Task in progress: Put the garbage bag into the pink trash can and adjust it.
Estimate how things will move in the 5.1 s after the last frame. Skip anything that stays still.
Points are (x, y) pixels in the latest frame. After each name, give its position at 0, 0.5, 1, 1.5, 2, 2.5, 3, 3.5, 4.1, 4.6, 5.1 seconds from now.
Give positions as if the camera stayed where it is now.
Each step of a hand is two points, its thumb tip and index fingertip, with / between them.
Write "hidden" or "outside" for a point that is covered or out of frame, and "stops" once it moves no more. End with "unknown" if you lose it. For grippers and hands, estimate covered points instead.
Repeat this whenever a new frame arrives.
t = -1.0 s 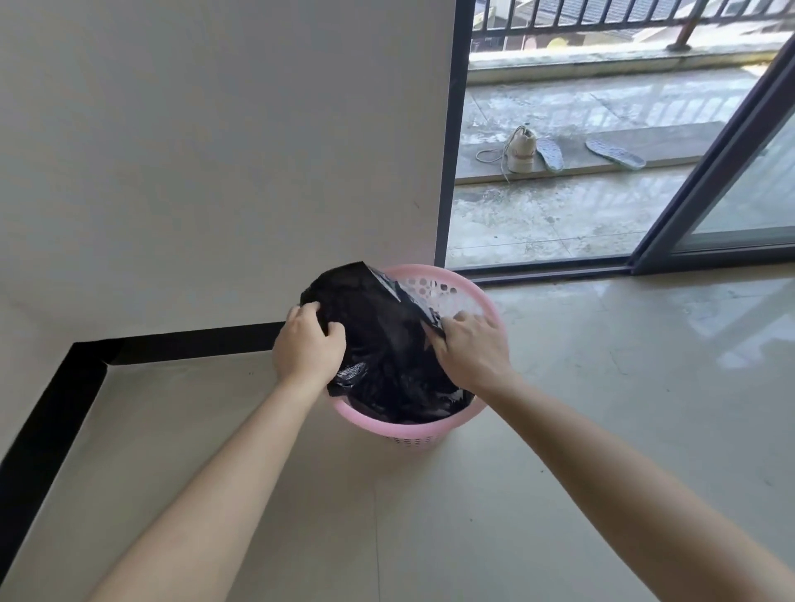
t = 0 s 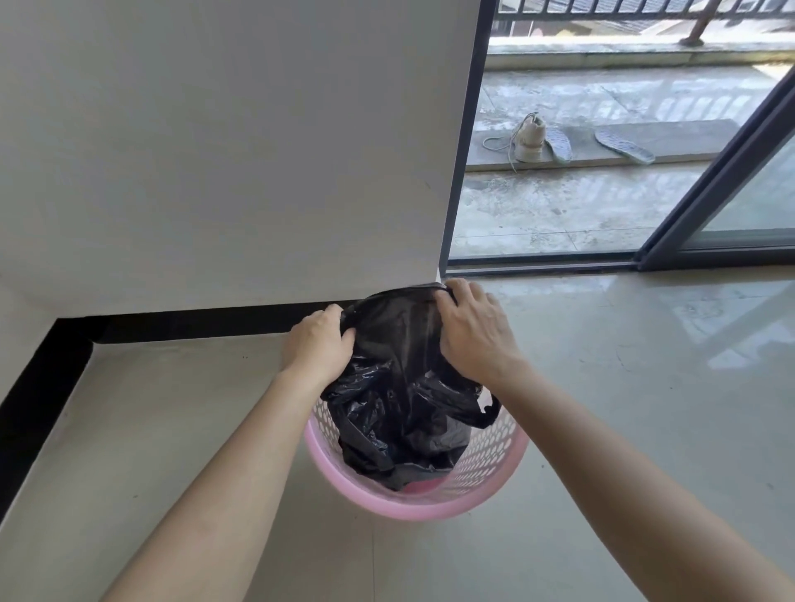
black garbage bag: (404, 385) (403, 380) (400, 359) (406, 347) (384, 330) (397, 330) (379, 307) (382, 314) (391, 321) (377, 337) (398, 351)
pink perforated trash can: (416, 416) (411, 406) (410, 380) (405, 369) (390, 371) (389, 354) (368, 336) (363, 334) (386, 351) (378, 372) (394, 373)
left hand: (354, 325)/(341, 320) (342, 320)/(319, 335) (330, 310)/(314, 317) (324, 304)/(307, 299) (489, 352)/(465, 327) (467, 401)/(470, 383) (440, 340)/(433, 340) (430, 380)/(410, 369) (471, 411)/(438, 408) (266, 309)/(266, 330) (297, 376)/(303, 362)
right hand: (452, 325)/(443, 300) (442, 330)/(462, 328) (478, 289)/(482, 284) (504, 316)/(492, 300) (482, 292)/(477, 330) (479, 281)/(482, 322) (482, 303)/(476, 312) (460, 320)/(467, 334) (458, 295)/(447, 280) (334, 341)/(349, 314) (312, 412)/(332, 405)

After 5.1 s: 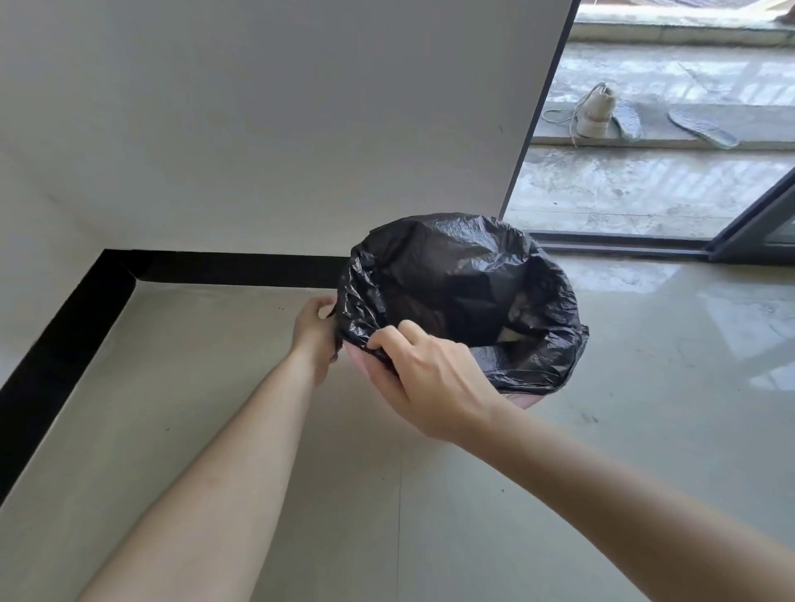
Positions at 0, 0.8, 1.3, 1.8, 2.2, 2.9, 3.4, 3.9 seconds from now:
black garbage bag: (457, 302) (455, 280) (468, 285) (443, 276) (432, 290) (440, 289) (430, 283) (417, 277)
pink perforated trash can: (450, 325) (451, 299) (461, 310) (439, 307) (436, 307) (441, 309) (427, 302) (415, 294)
left hand: (340, 323)/(347, 310) (345, 260)/(345, 297) (417, 303)/(399, 286) (335, 256)/(326, 262) (319, 339)/(323, 345) (384, 307)/(404, 286) (390, 265)/(367, 228) (377, 275)/(358, 244)
right hand: (364, 351)/(383, 350) (448, 372)/(422, 354) (527, 299)/(509, 298) (539, 308)/(550, 253) (536, 307)/(548, 246) (539, 304)/(542, 240) (514, 286)/(528, 237) (498, 275)/(509, 228)

